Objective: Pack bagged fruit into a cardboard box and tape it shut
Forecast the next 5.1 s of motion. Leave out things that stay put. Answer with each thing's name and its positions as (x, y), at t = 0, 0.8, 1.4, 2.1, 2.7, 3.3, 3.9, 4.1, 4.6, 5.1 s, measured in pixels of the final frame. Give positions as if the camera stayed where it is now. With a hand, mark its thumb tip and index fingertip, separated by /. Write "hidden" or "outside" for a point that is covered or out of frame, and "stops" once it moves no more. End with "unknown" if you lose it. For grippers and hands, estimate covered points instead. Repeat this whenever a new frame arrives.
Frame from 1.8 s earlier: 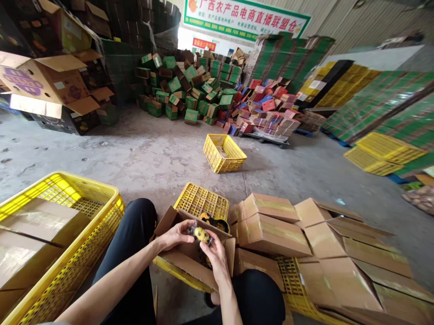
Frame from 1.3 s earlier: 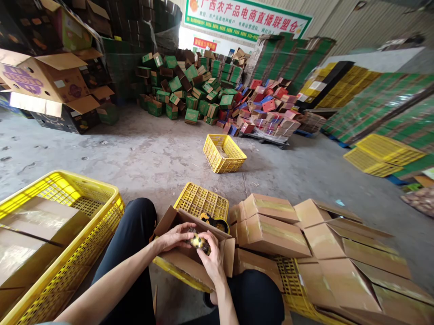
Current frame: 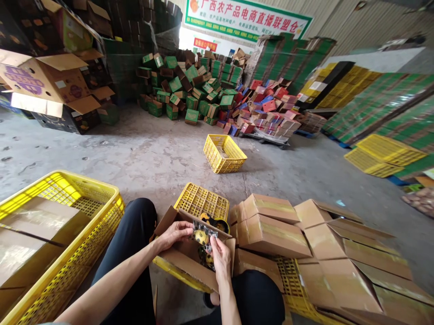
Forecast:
left hand: (193, 231)/(194, 229) (191, 226)/(190, 226) (195, 236)/(199, 231) (195, 236)/(199, 230) (193, 229)/(196, 225) (192, 234)/(194, 217) (193, 238)/(196, 220) (193, 238)/(196, 224) (193, 233)/(193, 230) (193, 240)/(195, 226)
right hand: (211, 235)/(206, 235) (212, 235)/(208, 236) (209, 235)/(204, 239) (202, 240)/(202, 235) (202, 245)/(201, 236) (213, 236)/(213, 229) (202, 240)/(204, 232) (202, 241)/(205, 233) (201, 243)/(204, 230) (203, 238)/(204, 232)

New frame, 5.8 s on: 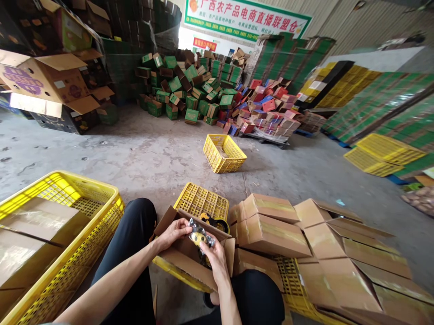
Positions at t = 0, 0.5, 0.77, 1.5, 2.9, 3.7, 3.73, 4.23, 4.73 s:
left hand: (192, 229)/(189, 229) (193, 235)/(197, 225) (193, 228)/(193, 233) (191, 225)/(192, 231) (192, 237)/(196, 217) (193, 233)/(197, 233) (193, 233)/(196, 232) (194, 247)/(197, 237) (195, 241)/(198, 232)
right hand: (201, 241)/(203, 232) (202, 241)/(204, 233) (201, 240)/(200, 233) (209, 234)/(203, 232) (200, 241)/(201, 233) (195, 246)/(196, 237) (193, 247)/(194, 237) (207, 236)/(208, 230) (208, 236)/(207, 238)

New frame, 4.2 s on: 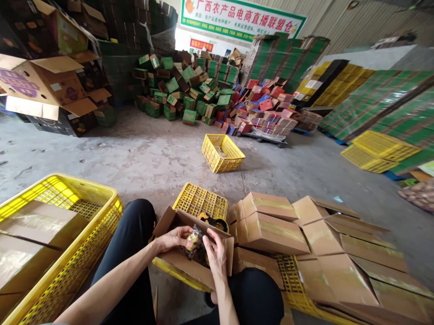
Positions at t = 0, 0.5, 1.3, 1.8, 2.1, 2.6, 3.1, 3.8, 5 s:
yellow fruit in clear plastic bag: (193, 241) (197, 237) (199, 236) (198, 236) (202, 234) (194, 234) (196, 239) (195, 240) (192, 237)
left hand: (192, 246)/(196, 236) (194, 240)/(197, 231) (192, 234)/(194, 231) (191, 228)/(188, 233) (191, 225)/(192, 226) (191, 225)/(194, 227) (191, 238)/(193, 222) (192, 230)/(191, 229) (190, 227)/(189, 230)
right hand: (205, 235)/(206, 229) (207, 235)/(206, 237) (206, 235)/(203, 231) (207, 234)/(202, 233) (210, 233)/(208, 231) (199, 240)/(198, 234) (206, 237)/(208, 227) (203, 237)/(202, 235) (191, 247)/(187, 243)

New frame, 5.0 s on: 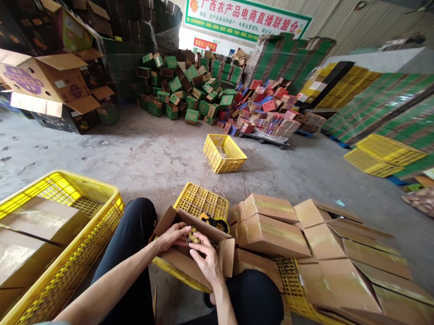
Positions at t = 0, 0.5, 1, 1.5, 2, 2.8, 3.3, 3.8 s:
left hand: (191, 227)/(190, 230) (193, 234)/(193, 229) (196, 241)/(198, 234) (195, 242)/(198, 236) (195, 243)/(196, 231) (194, 233)/(195, 233) (193, 233)/(194, 231) (193, 239)/(198, 223)
right hand: (192, 248)/(188, 244) (205, 238)/(204, 231) (203, 238)/(202, 236) (211, 235)/(208, 236) (207, 235)/(203, 233) (210, 235)/(207, 232) (203, 237)/(201, 234) (201, 241)/(203, 230)

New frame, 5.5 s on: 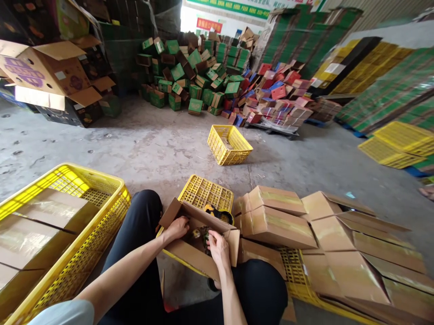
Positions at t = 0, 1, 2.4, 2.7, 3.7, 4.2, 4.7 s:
yellow fruit in clear plastic bag: (207, 240) (204, 231) (207, 226) (207, 225) (199, 231) (196, 231) (199, 226)
right hand: (209, 233)/(206, 231) (213, 228)/(211, 230) (218, 226)/(215, 224) (216, 227)/(214, 222) (207, 230)/(205, 225) (208, 229)/(203, 230) (202, 232)/(201, 225)

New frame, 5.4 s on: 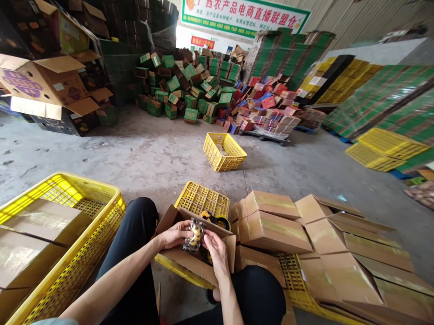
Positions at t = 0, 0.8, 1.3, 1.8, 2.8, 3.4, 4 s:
left hand: (193, 235)/(199, 226) (194, 236)/(200, 225) (194, 230)/(199, 227) (194, 233)/(199, 227) (192, 222)/(197, 222) (193, 223)/(198, 227) (192, 225)/(195, 218)

